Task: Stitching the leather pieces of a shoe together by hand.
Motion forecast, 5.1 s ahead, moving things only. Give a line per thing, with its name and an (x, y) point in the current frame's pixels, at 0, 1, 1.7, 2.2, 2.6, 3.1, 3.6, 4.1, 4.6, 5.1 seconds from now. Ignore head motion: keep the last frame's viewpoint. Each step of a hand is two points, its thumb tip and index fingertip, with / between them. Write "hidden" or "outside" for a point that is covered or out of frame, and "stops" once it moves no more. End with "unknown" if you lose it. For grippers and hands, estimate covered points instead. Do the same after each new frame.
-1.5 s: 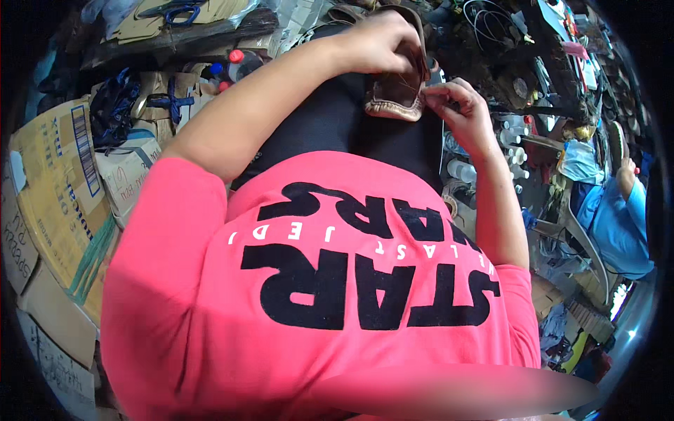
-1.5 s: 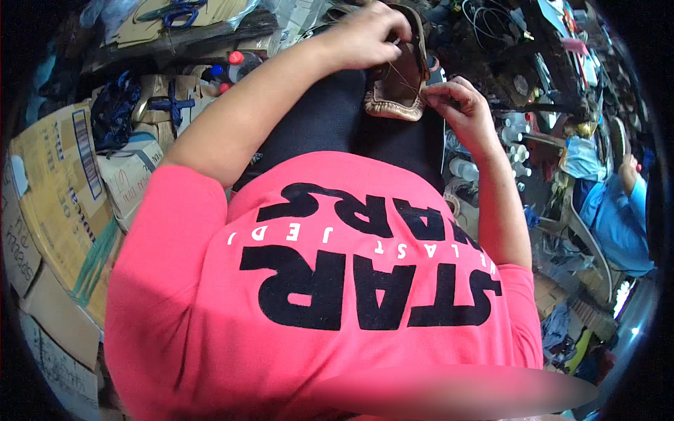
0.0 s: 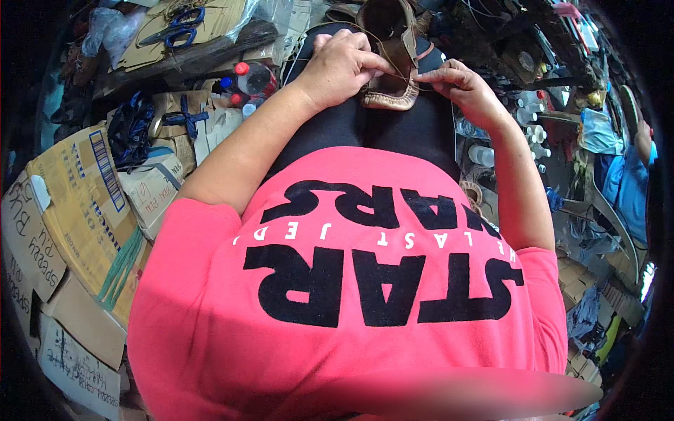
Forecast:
tan stitching thread with needles: (401, 74) (401, 77) (405, 77) (410, 82) (419, 84) (428, 81) (404, 83) (415, 76) (398, 78) (418, 81)
left hand: (375, 72)/(385, 69) (383, 81)/(391, 73) (391, 80)/(393, 70) (397, 85)/(398, 79) (386, 80)/(384, 75) (393, 86)/(393, 82) (356, 86)/(368, 83) (412, 119)/(409, 124) (301, 66)/(296, 45) (406, 82)/(406, 70)
right hand: (438, 87)/(420, 77) (428, 90)/(414, 74) (429, 93)/(417, 74) (414, 91)/(413, 85) (431, 91)/(434, 87) (462, 59)/(466, 54) (446, 86)/(438, 83) (457, 50)/(443, 65) (500, 113)/(495, 103) (429, 84)/(423, 77)

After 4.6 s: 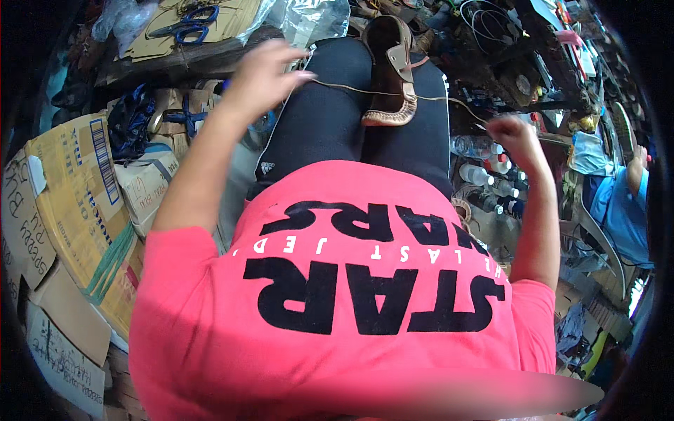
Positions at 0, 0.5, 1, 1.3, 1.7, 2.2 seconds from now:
tan stitching thread with needles: (400, 96) (419, 100) (415, 103) (414, 98) (413, 92) (400, 85)
left hand: (308, 75)/(304, 54) (407, 100)/(409, 88) (400, 101)/(412, 99) (399, 95)/(406, 87) (353, 111)/(355, 99) (315, 12)/(300, 40)
right hand: (495, 135)/(491, 125) (430, 104)/(425, 96) (439, 110)/(421, 103) (428, 104)/(420, 102) (532, 120)/(515, 106) (468, 136)/(473, 144)

